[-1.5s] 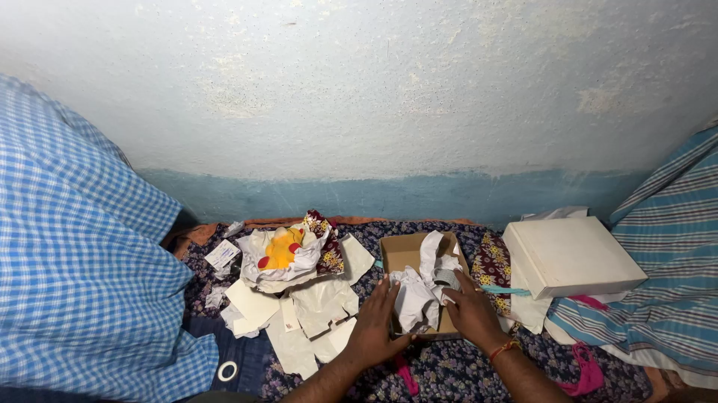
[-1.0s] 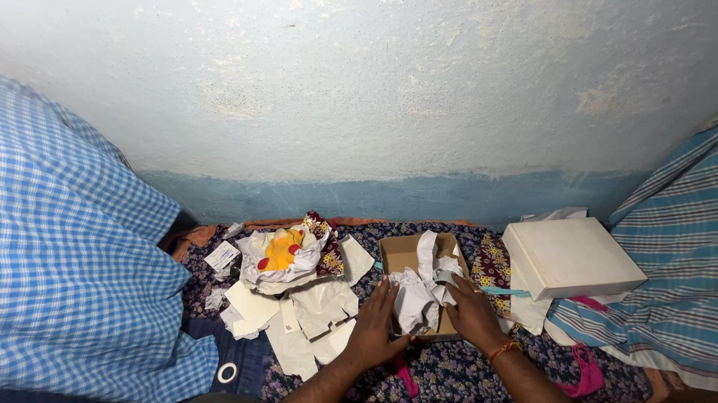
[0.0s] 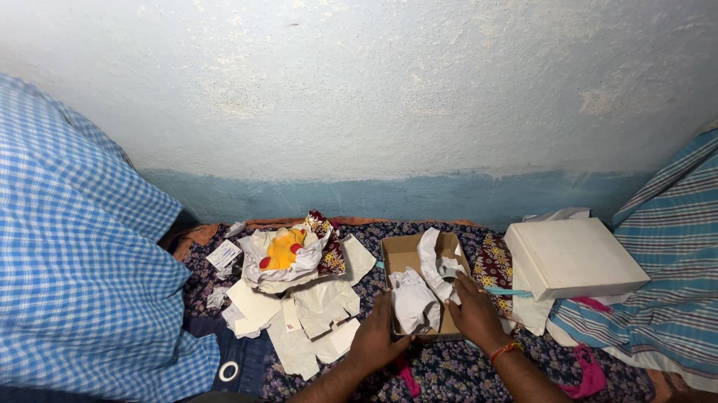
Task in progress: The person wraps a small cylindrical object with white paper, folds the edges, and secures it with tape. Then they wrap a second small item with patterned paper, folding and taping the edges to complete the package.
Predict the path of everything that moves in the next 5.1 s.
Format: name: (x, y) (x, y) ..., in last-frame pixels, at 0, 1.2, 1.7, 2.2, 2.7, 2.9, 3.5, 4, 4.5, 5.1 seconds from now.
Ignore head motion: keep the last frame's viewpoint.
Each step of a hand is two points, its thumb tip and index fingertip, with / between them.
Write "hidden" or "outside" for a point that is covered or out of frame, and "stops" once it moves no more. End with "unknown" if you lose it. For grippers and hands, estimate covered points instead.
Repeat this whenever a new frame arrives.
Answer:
small grey ceramic cup: (449, 272) (477, 243) (412, 279) (413, 297) (449, 278) (424, 289) (389, 318) (380, 311) hidden hidden
crumpled white paper sheet: (434, 263) (458, 235) (386, 273) (378, 293) (374, 288) (351, 274) (343, 272) (345, 277) (379, 294) (391, 294)
open brown cardboard box: (426, 282) (444, 272) (449, 270) (449, 270) (449, 270) (449, 270) (449, 270) (455, 268) (462, 265) (462, 265)
left hand: (411, 340)/(385, 289) (400, 306)/(394, 276) (377, 284)/(383, 287) (363, 319)/(361, 303) (352, 311)/(341, 296) (336, 298)/(326, 282) (327, 285)/(316, 271) (328, 292)/(317, 278) (361, 305)/(353, 288) (342, 306)/(337, 295)
right hand: (448, 302)/(456, 280) (476, 272)/(484, 247) (428, 322)/(425, 296) (419, 327)/(418, 294) (478, 281)/(465, 272) (437, 303)/(434, 282) (393, 340)/(392, 325) (436, 318)/(438, 315) (425, 306)/(430, 297) (445, 294)/(443, 290)

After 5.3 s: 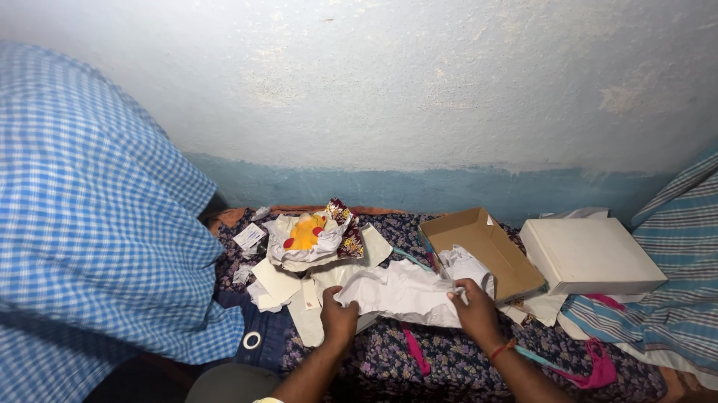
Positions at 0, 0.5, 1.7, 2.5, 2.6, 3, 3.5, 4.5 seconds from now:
crumpled white paper sheet: (402, 293) (395, 309) (393, 288) (395, 289) (397, 290) (387, 297) (392, 298) (374, 272)
left hand: (355, 305)/(340, 291) (334, 312)/(329, 270) (331, 273)/(335, 271) (345, 284)/(312, 260) (367, 298)/(353, 268) (393, 328)/(381, 286) (388, 329)/(381, 291) (350, 284)/(349, 281)
right hand: (449, 295)/(457, 286) (441, 299)/(434, 284) (444, 294)/(452, 289) (440, 305)/(443, 295) (439, 306)/(444, 295) (432, 291)/(448, 267) (460, 313)/(469, 292) (440, 297)/(437, 282)

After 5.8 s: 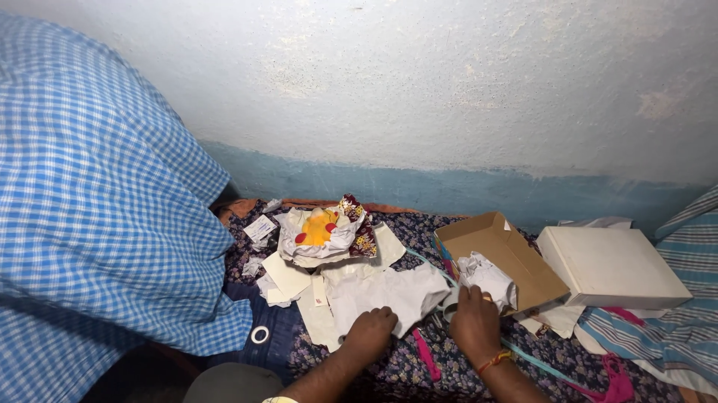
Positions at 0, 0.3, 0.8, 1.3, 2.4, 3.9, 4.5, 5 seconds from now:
left hand: (384, 335)/(390, 325) (385, 339)/(391, 326) (376, 337)/(379, 324) (400, 336)/(389, 298) (399, 337)/(376, 295) (399, 324)/(382, 297) (385, 310)/(357, 280) (393, 326)/(368, 291)
right hand: (464, 313)/(465, 293) (405, 333)/(395, 315) (409, 340)/(427, 314) (409, 351)/(404, 308) (402, 344)/(418, 310) (401, 319)/(419, 287) (401, 319)/(419, 288) (405, 312)/(430, 282)

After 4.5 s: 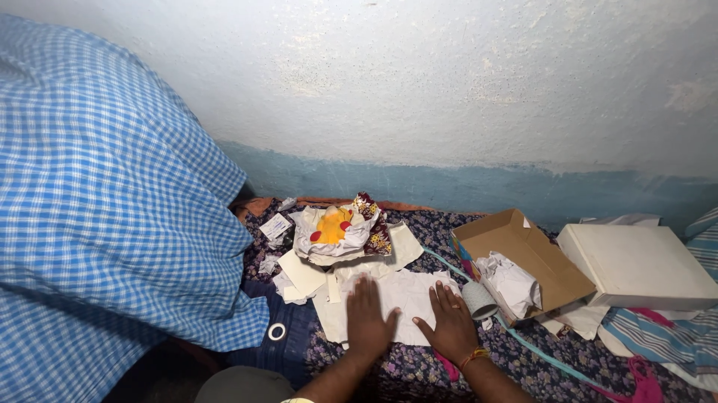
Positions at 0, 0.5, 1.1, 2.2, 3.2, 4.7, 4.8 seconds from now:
small grey ceramic cup: (479, 300) (479, 300) (471, 301) (485, 302) (452, 320) (394, 314) (394, 316)
crumpled white paper sheet: (404, 307) (407, 308) (409, 310) (408, 306) (406, 308) (423, 304) (422, 306)
left hand: (399, 310)/(371, 279) (407, 326)/(382, 290) (394, 315)/(365, 282) (354, 307)/(351, 304) (378, 312)/(345, 283) (369, 314)/(361, 311) (372, 315)/(364, 313)
right hand: (415, 318)/(434, 288) (419, 312)/(444, 282) (458, 309)/(474, 289) (496, 301)/(502, 290) (464, 314)/(457, 314) (395, 315)/(406, 314) (393, 317)/(406, 318)

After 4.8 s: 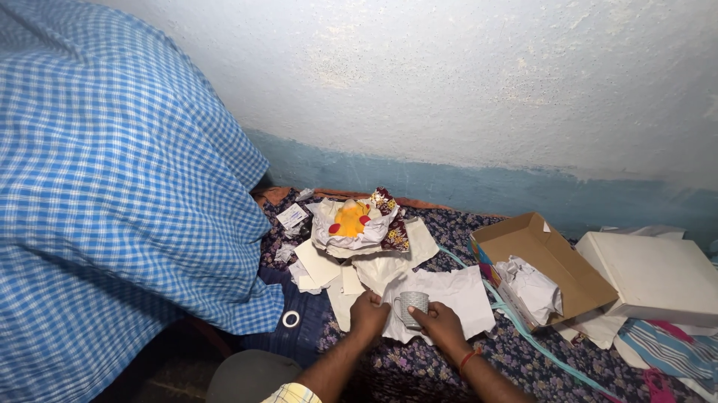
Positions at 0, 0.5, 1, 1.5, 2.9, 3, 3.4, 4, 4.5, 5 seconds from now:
left hand: (388, 307)/(379, 305) (401, 310)/(395, 308) (408, 302)/(406, 296) (421, 315)/(412, 291) (422, 331)/(413, 287) (420, 331)/(414, 287) (421, 331)/(412, 282) (419, 314)/(413, 282) (424, 316)/(413, 281) (425, 317)/(414, 281)
right hand: (409, 310)/(421, 312) (408, 314)/(426, 307) (412, 316)/(426, 306) (425, 320)/(424, 301) (431, 319)/(438, 308) (427, 315)/(434, 298) (421, 310)/(426, 298) (421, 307)/(424, 294) (465, 308)/(488, 290) (443, 298)/(441, 283)

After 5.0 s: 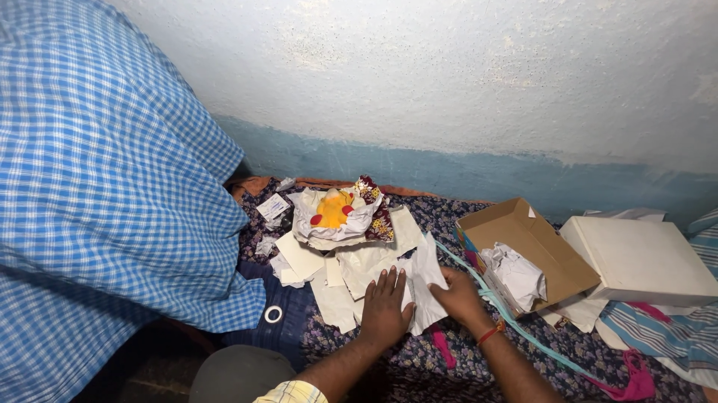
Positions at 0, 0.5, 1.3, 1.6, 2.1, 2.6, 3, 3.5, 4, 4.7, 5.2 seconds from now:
crumpled white paper sheet: (422, 285) (401, 292) (395, 290) (391, 290) (394, 295) (395, 296) (403, 307) (405, 311) (403, 298) (416, 303) (412, 299)
left hand: (412, 306)/(400, 271) (398, 306)/(385, 270) (388, 317)/(368, 267) (383, 290)/(381, 272) (396, 288)/(389, 278) (398, 288)/(389, 282) (403, 297)/(396, 291) (405, 299)/(400, 291) (394, 275)/(397, 270) (421, 303)/(415, 284) (423, 306)/(419, 277)
right hand: (430, 287)/(428, 271) (401, 303)/(397, 282) (394, 297)/(388, 300) (395, 305)/(403, 316) (394, 313)/(395, 314) (393, 314)/(393, 314) (411, 298)/(407, 278) (408, 302)/(409, 292) (424, 298)/(423, 291) (434, 305)/(433, 288) (432, 312)/(421, 296)

